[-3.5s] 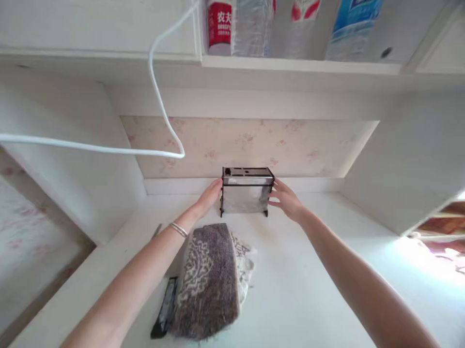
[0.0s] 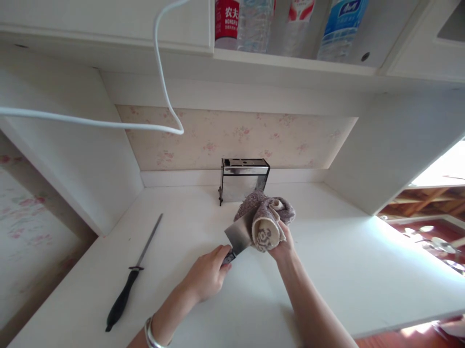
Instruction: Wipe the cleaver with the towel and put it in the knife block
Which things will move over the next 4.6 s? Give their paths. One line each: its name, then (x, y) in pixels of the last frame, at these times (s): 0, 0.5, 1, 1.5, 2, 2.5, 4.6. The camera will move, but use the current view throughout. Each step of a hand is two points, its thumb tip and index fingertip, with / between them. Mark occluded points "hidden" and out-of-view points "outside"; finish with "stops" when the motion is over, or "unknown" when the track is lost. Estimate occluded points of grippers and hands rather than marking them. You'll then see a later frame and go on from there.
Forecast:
steel cleaver with black handle: (240, 237) (220, 216) (238, 203) (231, 249) (233, 242) (224, 221) (245, 197)
purple-gray patterned towel: (264, 218) (294, 212) (231, 235) (250, 225) (291, 213) (240, 236) (232, 242)
left hand: (229, 265)/(234, 250) (211, 236)/(218, 241) (218, 241)/(224, 264) (217, 243)/(226, 265) (215, 248)/(215, 265) (221, 250)/(220, 251) (221, 246)/(221, 263)
right hand: (270, 215)/(263, 215) (314, 211)/(301, 198) (237, 233)/(234, 225) (253, 222)/(252, 215) (306, 209)/(296, 201) (246, 228)/(235, 233) (240, 233)/(242, 220)

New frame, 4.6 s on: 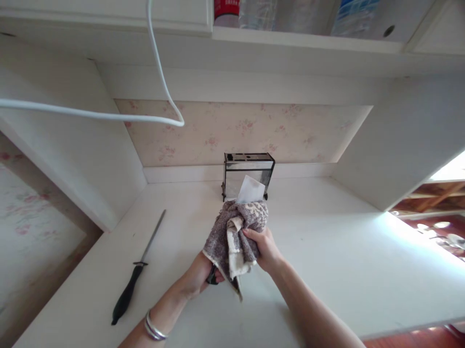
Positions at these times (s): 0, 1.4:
steel cleaver with black handle: (248, 193) (232, 210)
left hand: (223, 243)/(223, 260) (223, 252)/(225, 243)

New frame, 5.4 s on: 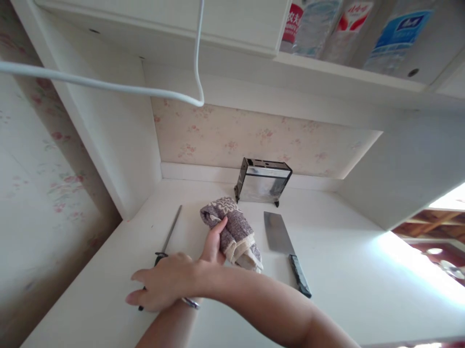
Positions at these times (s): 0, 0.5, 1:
purple-gray patterned towel: (232, 233) (230, 225) (227, 217)
honing steel with black handle: (161, 254) (165, 237) (216, 221)
right hand: (118, 311)/(134, 283) (142, 260)/(144, 262) (223, 252)/(228, 234)

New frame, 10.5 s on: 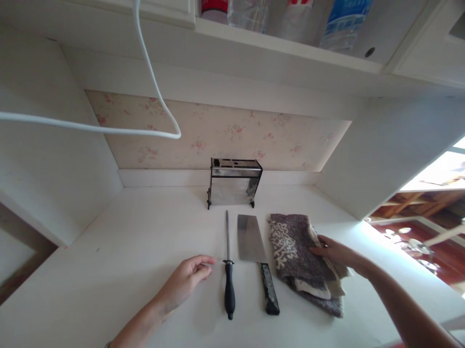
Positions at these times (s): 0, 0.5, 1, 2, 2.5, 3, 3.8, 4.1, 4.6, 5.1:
steel cleaver with black handle: (255, 252) (255, 252) (258, 245) (269, 171) (273, 143) (262, 151) (250, 161) (254, 158) stops
purple-gray patterned towel: (274, 263) (304, 256) stops
left hand: (211, 266)/(216, 261) (209, 269)/(213, 270) (208, 271)/(212, 271) (207, 271)/(211, 272) (207, 272)/(211, 273) (207, 272)/(210, 272) (205, 270)/(208, 270) (206, 269)/(209, 271) (207, 268)/(210, 271) (216, 276)/(231, 274)

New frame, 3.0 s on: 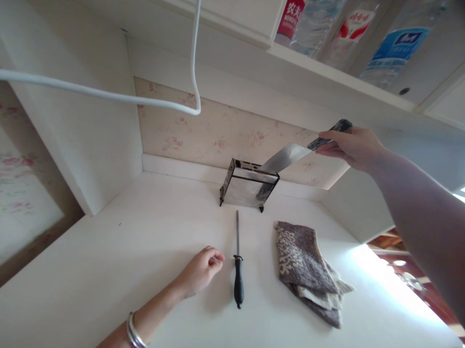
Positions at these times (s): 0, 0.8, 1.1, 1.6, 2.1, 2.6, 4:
steel cleaver with black handle: (288, 161) (271, 168) stops
honing steel with black handle: (238, 258) (238, 258) (238, 258) (238, 258) (238, 258) (242, 250) (267, 123)
left hand: (223, 261)/(224, 263) (221, 259)/(222, 260) (222, 259)/(223, 262) (223, 258)/(223, 262) (231, 266)/(244, 268) (248, 255)/(245, 260) (282, 121)/(271, 124)

